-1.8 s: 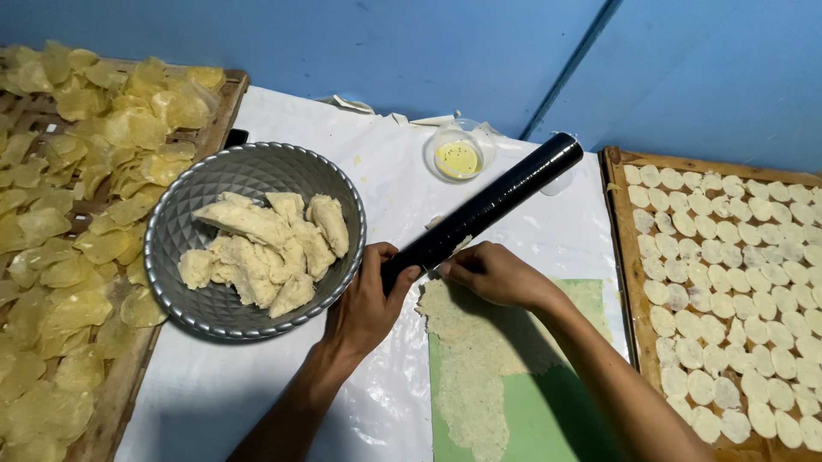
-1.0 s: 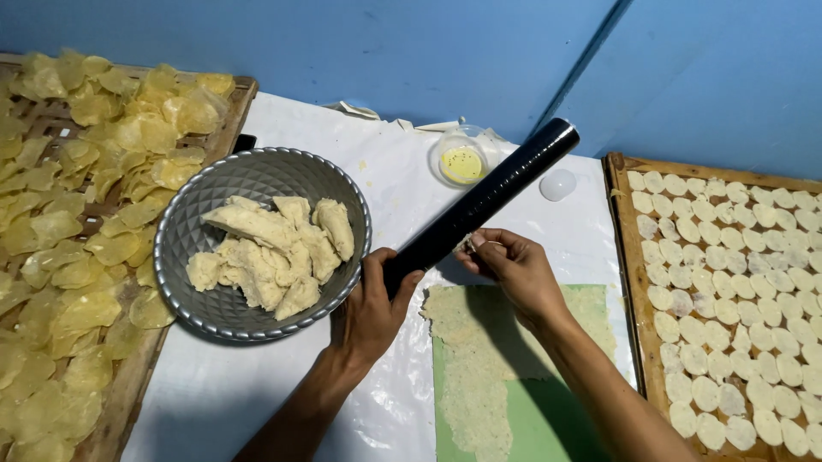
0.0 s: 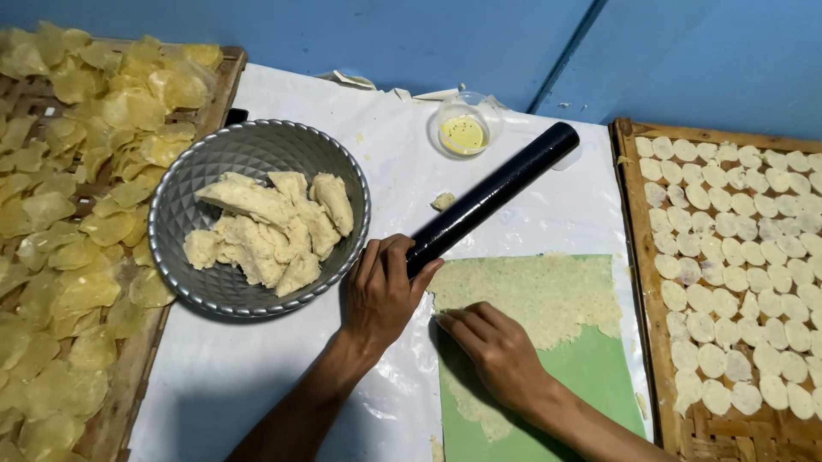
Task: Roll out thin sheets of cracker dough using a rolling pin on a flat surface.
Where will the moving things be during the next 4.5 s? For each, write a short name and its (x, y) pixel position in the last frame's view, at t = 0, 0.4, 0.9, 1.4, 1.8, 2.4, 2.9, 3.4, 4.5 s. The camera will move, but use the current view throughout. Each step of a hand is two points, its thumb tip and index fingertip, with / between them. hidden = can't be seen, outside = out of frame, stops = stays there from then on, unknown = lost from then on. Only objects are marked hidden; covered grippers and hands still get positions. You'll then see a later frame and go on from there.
black rolling pin: (483, 201) (519, 239) (519, 255) (512, 264) (507, 277) (514, 298) (510, 300) (511, 305) (510, 343)
left hand: (445, 259)/(408, 242) (456, 287)/(426, 264) (454, 294)/(429, 268) (450, 298)/(429, 271) (448, 306)/(444, 267) (423, 327)/(449, 297) (423, 328)/(449, 295) (410, 338)/(448, 303) (462, 393)/(446, 336)
right hand: (443, 331)/(441, 319) (464, 344)/(451, 326) (463, 330)/(452, 312) (464, 338)/(445, 315) (460, 344)/(442, 313) (454, 369)/(443, 325) (461, 346)/(450, 347) (462, 387)/(437, 342) (489, 392)/(500, 324)

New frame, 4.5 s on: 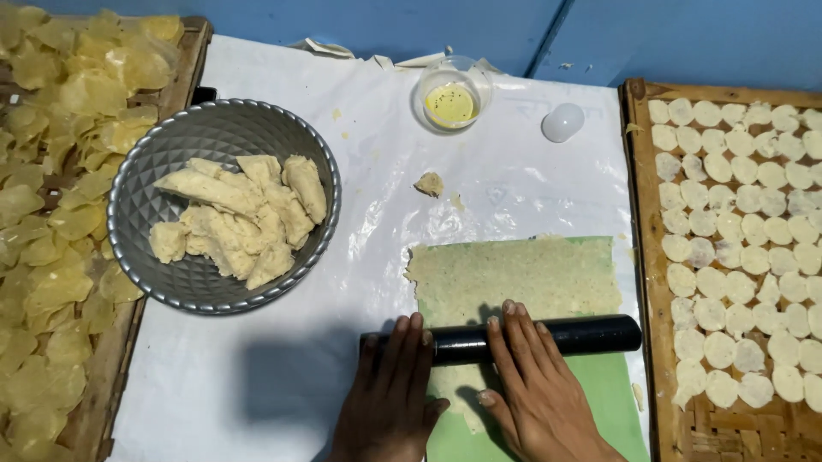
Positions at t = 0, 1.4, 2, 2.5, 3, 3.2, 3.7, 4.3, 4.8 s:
black rolling pin: (500, 341) (498, 285) (495, 298) (501, 319) (510, 382) (507, 383) (499, 368) (498, 352) (506, 360)
small dough lump: (429, 185) (429, 185) (429, 185) (429, 185) (429, 185) (429, 185) (421, 194) (423, 270) (420, 280)
left hand: (446, 396)/(429, 335) (396, 298)/(420, 262) (441, 277)/(416, 226) (466, 323)/(427, 263) (476, 459)/(443, 393) (459, 441)/(443, 388) (452, 344)/(439, 309) (454, 383)/(438, 348) (447, 380)/(437, 346)
right hand: (478, 391)/(490, 320) (522, 450)/(503, 385) (493, 282)/(509, 219) (512, 324)/(516, 259) outside/(529, 392) (524, 452)/(529, 378) (431, 197)/(435, 157) (435, 284)/(426, 272) (429, 285)/(401, 258)

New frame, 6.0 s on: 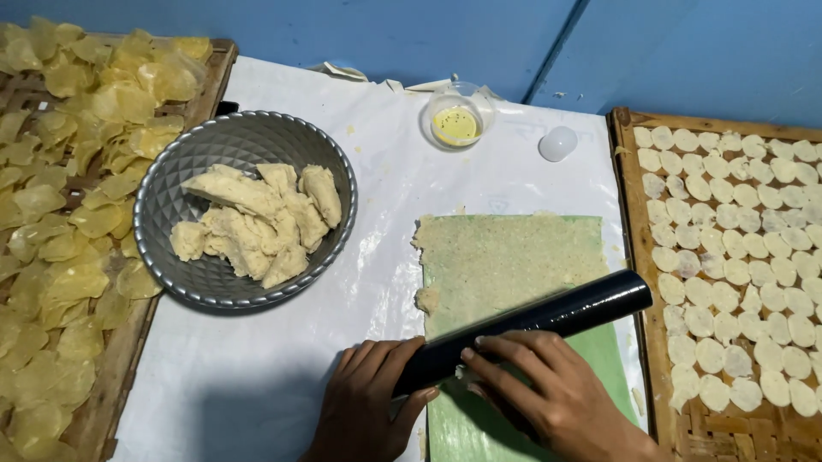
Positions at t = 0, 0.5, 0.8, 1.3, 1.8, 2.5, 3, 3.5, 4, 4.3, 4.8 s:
black rolling pin: (514, 335) (470, 300) (470, 302) (472, 289) (466, 276) (467, 272) (469, 275) (472, 263) (487, 271) (487, 283) (487, 281)
left hand: (434, 386)/(423, 341) (407, 331)/(406, 293) (411, 324)/(414, 287) (418, 281)/(401, 237) (420, 281)/(409, 238) (434, 268)/(407, 222) (435, 281)/(410, 228) (393, 277)/(412, 238) (433, 283)/(416, 234) (440, 299)/(418, 245) (445, 301)/(421, 242)
right hand: (479, 384)/(467, 351) (490, 391)/(486, 358) (477, 311)/(478, 255) (471, 269)/(480, 219) (466, 245)/(479, 200) (469, 226)/(484, 185) (471, 237)/(483, 196) (488, 195)/(506, 164) (482, 233)/(493, 182) (479, 253)/(492, 199) (479, 245)/(496, 198)

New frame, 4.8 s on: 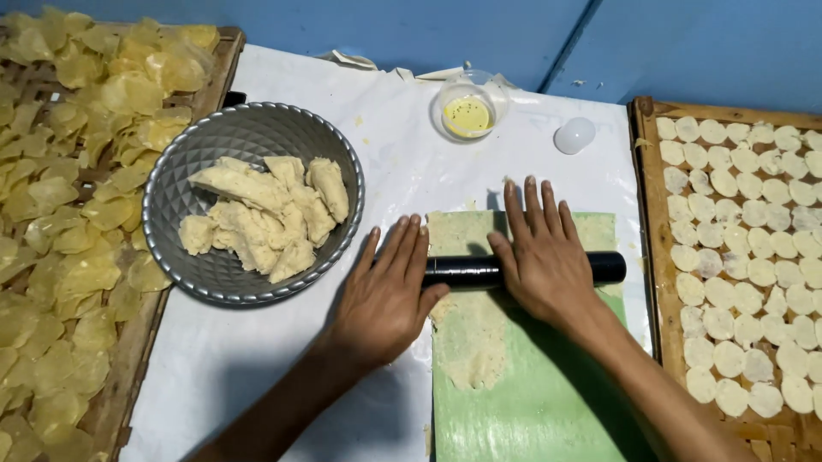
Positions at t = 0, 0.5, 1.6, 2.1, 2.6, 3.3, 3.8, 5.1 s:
black rolling pin: (495, 271) (488, 274) (489, 353) (474, 316) (463, 270) (484, 337) (387, 258) (430, 325)
green rectangular board: (529, 325) (529, 325) (529, 325) (529, 325) (529, 325) (529, 325) (529, 325) (561, 302)
thin rolled dough sheet: (479, 249) (479, 249) (479, 249) (479, 249) (479, 249) (479, 249) (479, 249) (531, 244)
left hand: (451, 290)/(428, 231) (448, 266)/(421, 216) (417, 366)/(427, 328) (428, 356)/(411, 309) (423, 245)/(406, 206) (460, 391)/(437, 341) (391, 340)/(365, 302) (470, 238)/(465, 235)
right hand: (487, 234)/(506, 186) (491, 254)/(516, 198) outside/(484, 423) (504, 447)/(492, 370) (457, 204)/(472, 161) outside/(505, 397) outside/(506, 401) (544, 412)/(550, 388)

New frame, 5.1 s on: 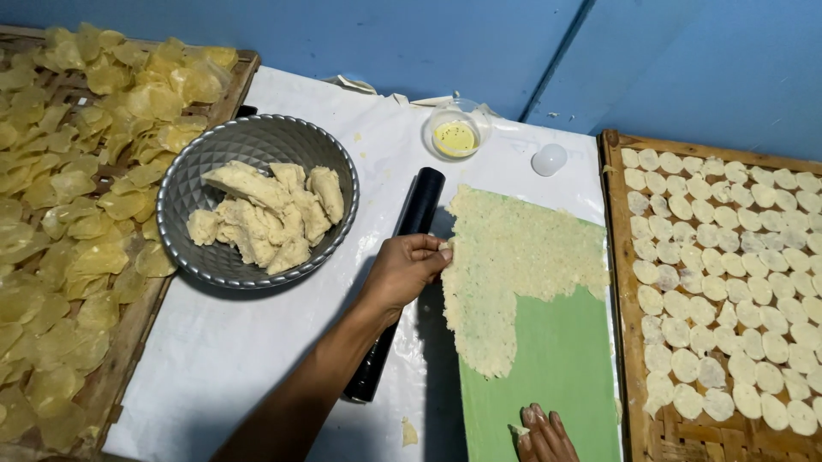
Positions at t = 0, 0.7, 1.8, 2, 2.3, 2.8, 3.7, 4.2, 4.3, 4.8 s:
green rectangular board: (534, 317) (539, 314) (545, 318) (543, 318) (541, 316) (545, 317) (539, 319) (541, 317) (532, 313) (522, 329)
thin rolled dough sheet: (506, 259) (512, 255) (521, 257) (517, 257) (516, 257) (520, 256) (513, 257) (515, 256) (509, 252) (490, 271)
ragged dough trimmings: (446, 249) (440, 247) (467, 255) (457, 255) (461, 254) (465, 283) (452, 286) (450, 306) (432, 296) (448, 285)
left hand: (452, 254)/(448, 252) (432, 231)/(449, 240) (469, 257)/(470, 260) (457, 250)/(467, 255) (456, 249)/(465, 258) (468, 280)/(471, 281) (455, 285)/(465, 297) (454, 306)/(456, 312) (432, 292)/(432, 284) (452, 292)/(449, 275)
right hand: (522, 438)/(528, 413) (536, 432)/(534, 417) (539, 445)/(547, 418) (537, 440)/(539, 417) (535, 435)/(536, 415) (538, 438)/(537, 419) (524, 439)/(529, 417) (528, 435)/(531, 414) (509, 440)/(522, 403) outside/(488, 420)

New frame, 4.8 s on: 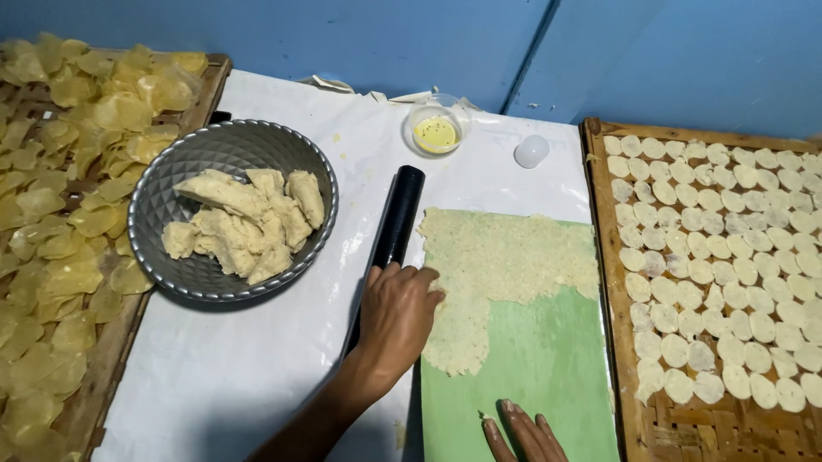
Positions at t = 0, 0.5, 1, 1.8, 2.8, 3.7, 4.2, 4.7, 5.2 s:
black rolling pin: (383, 273) (383, 273) (415, 266) (430, 236) (436, 256) (435, 288) (442, 305) (431, 320) (432, 240)
left hand: (441, 293)/(437, 276) (437, 287)/(439, 290) (401, 319)/(382, 272) (440, 282)/(421, 236) (429, 244)/(408, 197) (444, 315)/(416, 264) (448, 414)/(425, 348) (415, 342)/(422, 312) (426, 279)/(420, 239)
right hand: outside/(484, 420) outside/(481, 426) (505, 444)/(500, 398) (464, 254)/(471, 209) (483, 245)/(493, 196) (494, 314)/(498, 264) (488, 350)/(496, 293) (487, 307)/(494, 264) (458, 231)/(474, 191)

